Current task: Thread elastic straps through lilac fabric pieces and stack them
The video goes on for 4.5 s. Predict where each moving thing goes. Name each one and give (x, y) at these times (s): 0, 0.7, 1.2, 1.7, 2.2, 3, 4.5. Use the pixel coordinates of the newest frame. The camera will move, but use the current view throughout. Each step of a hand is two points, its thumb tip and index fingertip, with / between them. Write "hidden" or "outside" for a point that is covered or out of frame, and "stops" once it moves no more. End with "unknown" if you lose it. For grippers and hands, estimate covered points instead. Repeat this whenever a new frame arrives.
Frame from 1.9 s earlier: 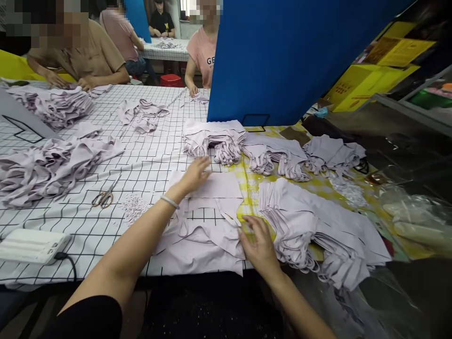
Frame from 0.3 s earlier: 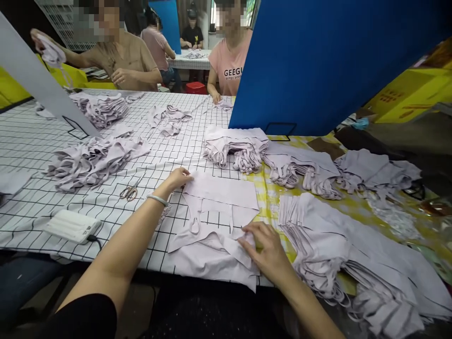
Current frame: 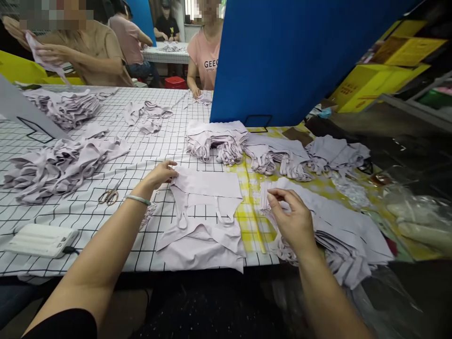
lilac fabric piece with straps: (206, 189) (208, 188) (216, 189) (217, 192) (336, 148) hidden hidden
lilac fabric piece with straps: (202, 249) (202, 249) (202, 249) (202, 249) (201, 251) (200, 254) (201, 233)
left hand: (180, 175)/(178, 165) (194, 181)/(192, 166) (200, 169)/(196, 165) (212, 171)/(214, 174) (320, 174)/(318, 173) (177, 239)/(177, 232) (177, 229)/(166, 204)
right hand: (270, 195)/(268, 192) (212, 187)/(208, 186) (224, 181)/(223, 178) (220, 176)/(219, 178) (352, 125)/(345, 130) (221, 243)/(222, 224) (244, 225)/(240, 223)

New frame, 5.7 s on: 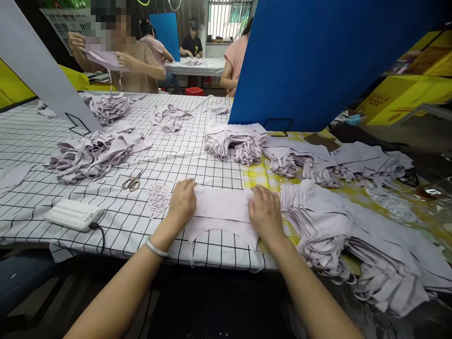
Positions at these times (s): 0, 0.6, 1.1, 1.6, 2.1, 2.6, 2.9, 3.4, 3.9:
lilac fabric piece with straps: (222, 211) (219, 208) (219, 211) (220, 213) (217, 214) (222, 213) (222, 211) (217, 203) (213, 201)
left hand: (193, 193)/(198, 184) (239, 240)/(253, 236) (252, 250)/(261, 248) (255, 250)/(262, 249) (255, 249)/(263, 246) (246, 262)/(244, 263) (244, 258)/(245, 263) (231, 216)/(237, 219) (232, 212)/(234, 216)
right hand: (248, 201)/(249, 190) (261, 260)/(263, 260) (270, 270)/(267, 261) (313, 322)/(287, 307) (275, 222)/(259, 220) (246, 262)/(251, 284) (250, 264)/(247, 275) (241, 223)/(239, 229) (241, 215)/(239, 218)

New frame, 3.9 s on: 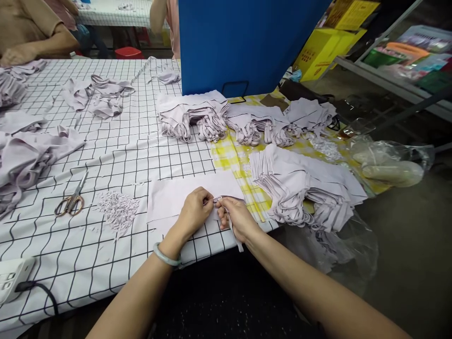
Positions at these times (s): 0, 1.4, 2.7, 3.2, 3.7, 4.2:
lilac fabric piece with straps: (189, 195) (202, 201) (197, 210) (198, 206) (195, 208) (189, 211)
left hand: (212, 200)/(215, 204) (223, 197)/(223, 180) (180, 271)/(186, 289) (176, 285)/(184, 266) (180, 275)/(189, 272) (165, 258)/(174, 248)
right hand: (221, 201)/(220, 205) (261, 257)/(258, 243) (187, 300)/(176, 299) (184, 299)/(175, 297) (184, 257)/(177, 260) (174, 231)/(175, 244)

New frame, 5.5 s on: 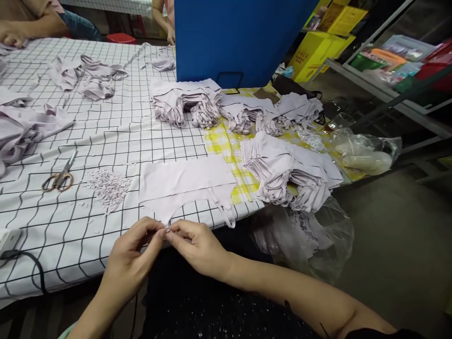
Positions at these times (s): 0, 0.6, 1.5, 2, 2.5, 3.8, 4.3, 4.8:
lilac fabric piece with straps: (186, 182) (190, 181) (189, 180) (188, 178) (188, 181) (288, 175) (306, 151) (293, 154)
left hand: (166, 231)/(166, 235) (167, 193)/(174, 193) (166, 190)/(169, 194) (165, 189)/(169, 193) (168, 196)/(175, 191) unknown
right hand: (166, 234)/(164, 240) (177, 200)/(174, 205) (174, 189)/(171, 194) (174, 190)/(172, 195) (170, 210)/(168, 219) (428, 161)/(401, 160) (360, 143)/(355, 150) (340, 154)/(337, 150)

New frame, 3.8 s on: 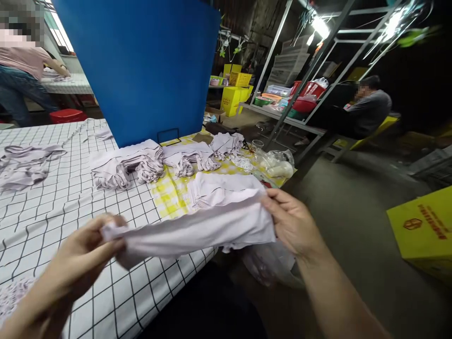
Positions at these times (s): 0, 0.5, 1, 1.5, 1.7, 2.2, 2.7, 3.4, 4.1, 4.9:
lilac fabric piece with straps: (198, 229) (236, 179) (233, 180) (223, 206) stops
lilac fabric piece with loose straps: hidden hidden hidden hidden hidden hidden hidden hidden outside (125, 242)
crumpled lilac fabric piece: hidden hidden hidden hidden hidden hidden hidden hidden outside (114, 235)
right hand: (258, 199)/(256, 196) (259, 171)/(262, 174) (258, 176)/(257, 173) (248, 182)/(245, 176) (247, 182)/(245, 175) (265, 218)/(264, 217) (262, 229)/(269, 218) (51, 246)/(40, 240) outside (147, 209)/(154, 211)

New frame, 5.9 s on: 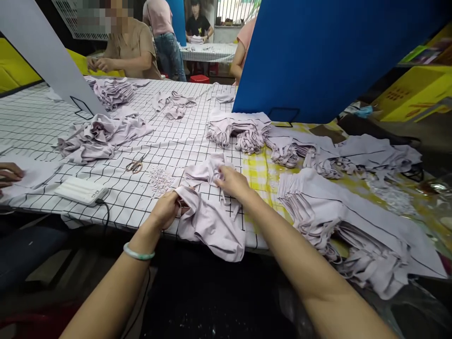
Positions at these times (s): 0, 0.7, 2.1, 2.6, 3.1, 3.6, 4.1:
lilac fabric piece with loose straps: (210, 224) (220, 211) (220, 222) (229, 206) (231, 241) (219, 214) (218, 206)
crumpled lilac fabric piece: (205, 170) (214, 165) stops
left hand: (183, 189)/(192, 190) (179, 188)/(186, 179) (188, 207)/(188, 207) (170, 196)/(179, 195) (158, 227)/(174, 208) (178, 214)/(188, 199) (186, 188)/(191, 187)
right hand: (218, 175)/(220, 169) (253, 193)/(256, 191) (246, 207)/(251, 197) (286, 212)/(284, 201) (311, 237)/(294, 214) (266, 218)/(258, 209) (261, 195)/(262, 189)

